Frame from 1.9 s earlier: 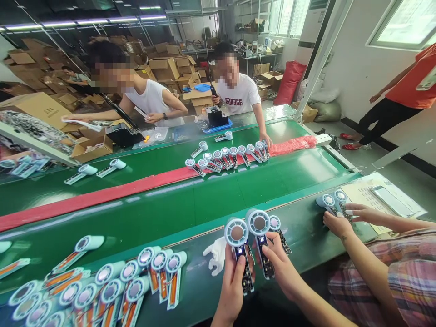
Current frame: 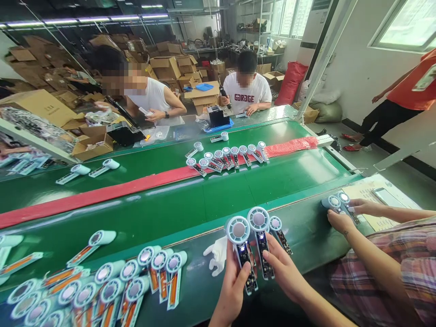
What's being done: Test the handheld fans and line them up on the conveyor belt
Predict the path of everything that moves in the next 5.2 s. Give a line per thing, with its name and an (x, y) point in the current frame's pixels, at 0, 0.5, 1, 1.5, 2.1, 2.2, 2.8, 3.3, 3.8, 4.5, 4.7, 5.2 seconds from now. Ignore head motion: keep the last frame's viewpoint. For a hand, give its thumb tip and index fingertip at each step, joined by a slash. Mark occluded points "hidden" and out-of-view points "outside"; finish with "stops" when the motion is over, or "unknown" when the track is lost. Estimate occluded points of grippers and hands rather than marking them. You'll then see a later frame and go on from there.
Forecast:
light blue handheld fan: (241, 247) (241, 248) (243, 249) (243, 253) (246, 254) (247, 253) (262, 235) (295, 229) (296, 224) stops
light blue handheld fan: (262, 237) (266, 236) (266, 237) (268, 241) (270, 242) (271, 242) (283, 230) (309, 222) stops
left hand: (243, 259)/(231, 237) (245, 262)/(230, 236) (248, 265)/(245, 242) (249, 274)/(252, 254) (251, 274)/(254, 255) (253, 274)/(254, 254) (264, 237)/(265, 230) (297, 228)/(294, 232) (304, 229)/(300, 228) (278, 236)/(271, 239) stops
right hand: (264, 250)/(258, 232) (268, 249)/(261, 232) (269, 249)/(263, 231) (273, 258)/(267, 234) (275, 262)/(270, 235) (276, 262)/(270, 234) (294, 235)/(283, 227) (314, 227)/(308, 226) (316, 226)/(311, 223) (286, 239)/(284, 238) (285, 239)/(285, 239) (283, 234)/(284, 236)

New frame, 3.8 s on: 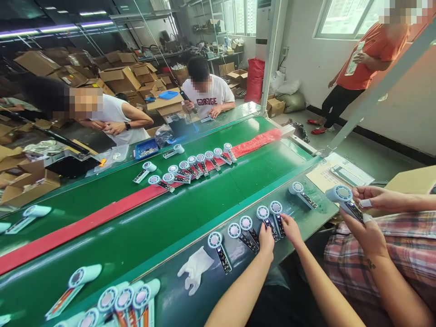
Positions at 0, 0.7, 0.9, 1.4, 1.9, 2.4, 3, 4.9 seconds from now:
left hand: (270, 224)/(268, 223) (249, 238)/(244, 241) (249, 238)/(245, 241) (247, 236)/(244, 242) (241, 238)/(238, 241) (241, 238)/(238, 239) (241, 239)/(239, 239) (241, 242)/(239, 239)
right hand: (281, 218)/(278, 216) (258, 238)/(257, 237) (257, 238)/(257, 238) (254, 234)/(256, 235) (249, 238)/(251, 241) stops

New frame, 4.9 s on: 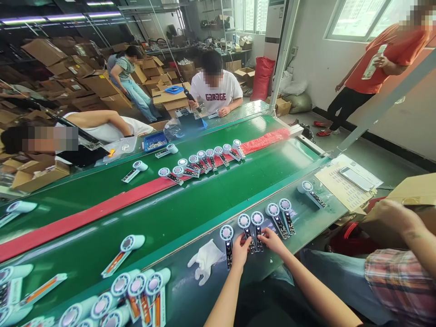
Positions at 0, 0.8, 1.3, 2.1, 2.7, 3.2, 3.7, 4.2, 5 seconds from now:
light blue handheld fan: (246, 229) (246, 229) (247, 229) (252, 226) stops
light blue handheld fan: hidden (258, 227) (258, 228) (263, 224) (267, 224) stops
light blue handheld fan: (228, 243) (228, 243) (228, 243) (228, 243) (227, 239) (230, 243) (237, 243) (226, 247) (242, 236)
left hand: (252, 235)/(248, 233) (252, 235)/(247, 233) (252, 235)/(248, 233) (258, 234)/(254, 233) (233, 243)/(231, 242) (233, 250)/(232, 246) (199, 242)/(200, 242) (233, 254)/(232, 244) (247, 237)/(245, 239)

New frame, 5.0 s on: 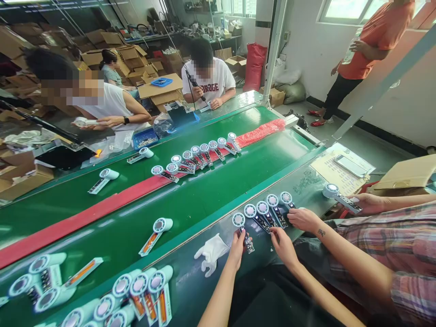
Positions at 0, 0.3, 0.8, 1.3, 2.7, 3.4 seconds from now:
light blue handheld fan: (276, 209) (275, 208) (285, 211) (271, 234) (261, 254) (272, 250)
light blue handheld fan: (242, 229) (242, 232) (241, 234) (245, 249) (238, 263) (252, 265)
left hand: (247, 229)/(245, 231) (243, 230)/(243, 235) (242, 240)/(241, 234) (251, 260)/(250, 248) (243, 275)/(233, 260) (266, 286)/(260, 269)
right hand: (273, 233)/(270, 230) (278, 221)/(279, 213) (279, 219)/(281, 219) (276, 243)/(268, 234) (263, 267)/(255, 262) (280, 270)/(268, 260)

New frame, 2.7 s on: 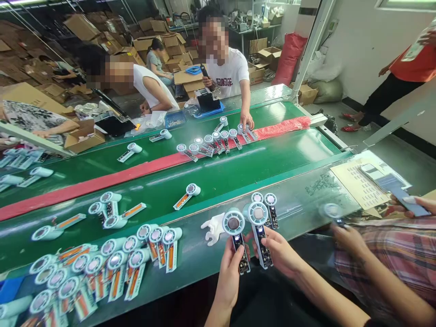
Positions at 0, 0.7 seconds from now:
light blue handheld fan: (260, 229) (271, 230)
light blue handheld fan: (237, 237) (250, 243)
left hand: (240, 245)/(233, 233) (259, 258)/(257, 246)
right hand: (260, 239)/(253, 235) (275, 247)/(266, 238)

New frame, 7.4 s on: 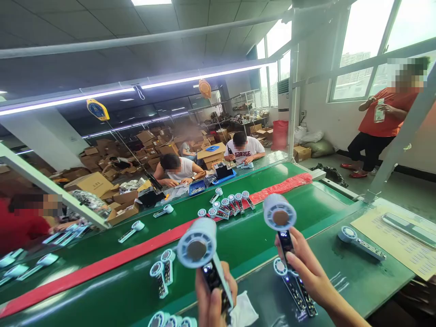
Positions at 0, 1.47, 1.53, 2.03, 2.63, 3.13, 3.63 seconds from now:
light blue handheld fan: (283, 232) (263, 243) (263, 242) (268, 243) (268, 237) (269, 243) (267, 245)
light blue handheld fan: (206, 264) (239, 253) (238, 252) (243, 257) (243, 251) (244, 255) (242, 257)
left hand: (221, 280)/(214, 257) (240, 259)/(245, 257) (240, 261)/(245, 255) (251, 277)/(250, 259) (252, 271)/(251, 253) (249, 270)/(249, 253) (245, 270)/(241, 250)
right hand: (294, 256)/(287, 234) (266, 250)/(260, 244) (266, 252)/(259, 242) (271, 261)/(264, 240) (274, 253)/(266, 237) (271, 254)/(265, 239) (269, 257)/(260, 242)

